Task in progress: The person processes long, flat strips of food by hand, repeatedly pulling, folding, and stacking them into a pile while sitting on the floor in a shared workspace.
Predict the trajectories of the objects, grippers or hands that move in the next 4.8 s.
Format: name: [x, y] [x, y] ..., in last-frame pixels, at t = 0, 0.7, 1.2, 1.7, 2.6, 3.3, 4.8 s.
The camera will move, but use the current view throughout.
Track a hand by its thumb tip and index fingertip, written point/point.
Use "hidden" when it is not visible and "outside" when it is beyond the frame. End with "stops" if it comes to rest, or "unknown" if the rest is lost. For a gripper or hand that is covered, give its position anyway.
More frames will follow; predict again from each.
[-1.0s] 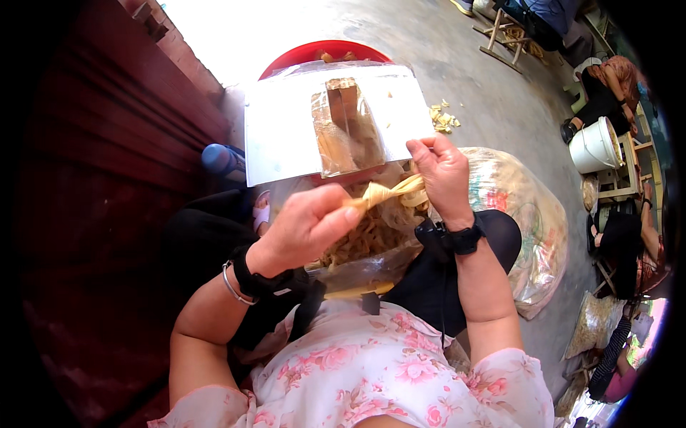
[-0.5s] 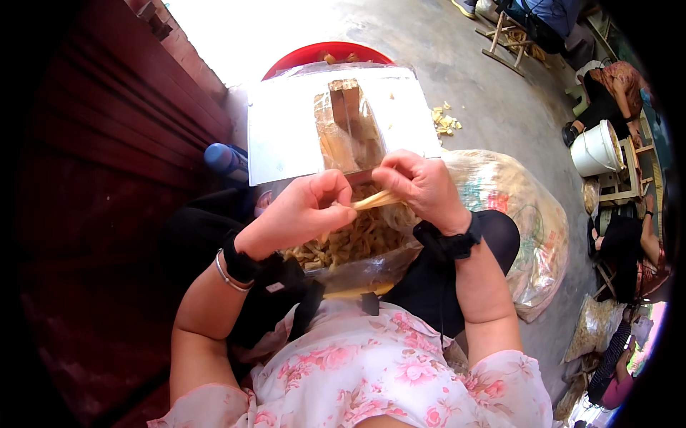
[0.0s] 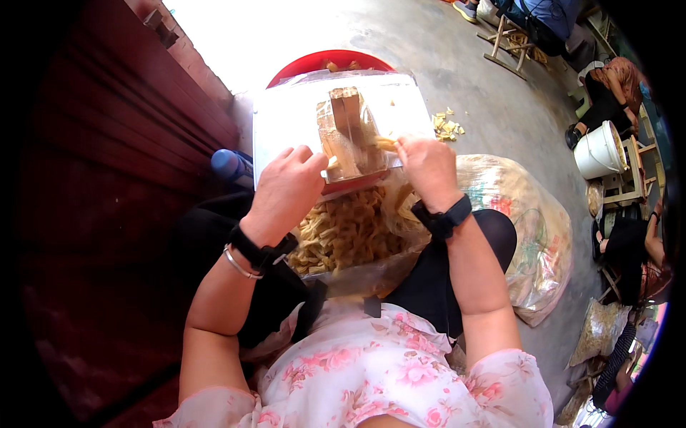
long pale yellow tofu skin strip: [386, 144] [369, 206] [386, 187] [363, 199] [382, 217] [368, 143] [371, 197]
left hand: [314, 177]/[321, 163] [368, 231]/[370, 241] [359, 198]/[359, 182] [354, 207]/[353, 193] [371, 206]/[372, 211] [319, 163]/[324, 154] [360, 201]/[362, 188]
right hand: [395, 148]/[398, 144] [379, 216]/[366, 184] [398, 179]/[381, 182] [373, 200]/[364, 187] [376, 185]/[377, 181] [383, 139]/[383, 141] [371, 203]/[366, 189]

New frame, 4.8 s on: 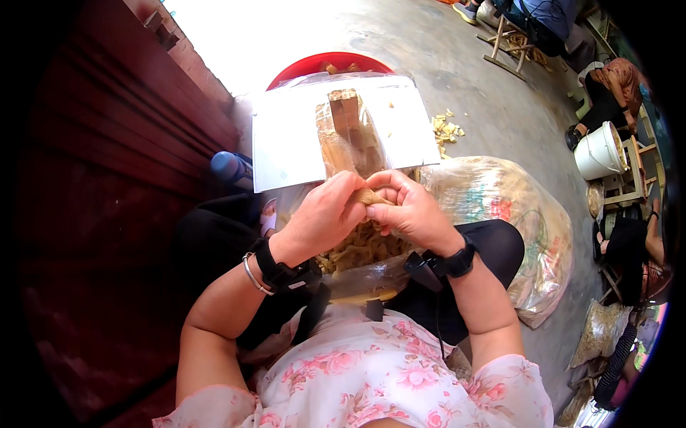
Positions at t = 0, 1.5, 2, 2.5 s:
long pale yellow tofu skin strip: [370, 198] [365, 185] [377, 162] [371, 205]
left hand: [358, 201]/[361, 189] [332, 185]/[331, 175] [325, 178]/[329, 168] [341, 202]/[358, 186]
right hand: [369, 204]/[364, 189] [383, 190]/[381, 190] [389, 164]/[390, 166] [375, 209]/[368, 207]

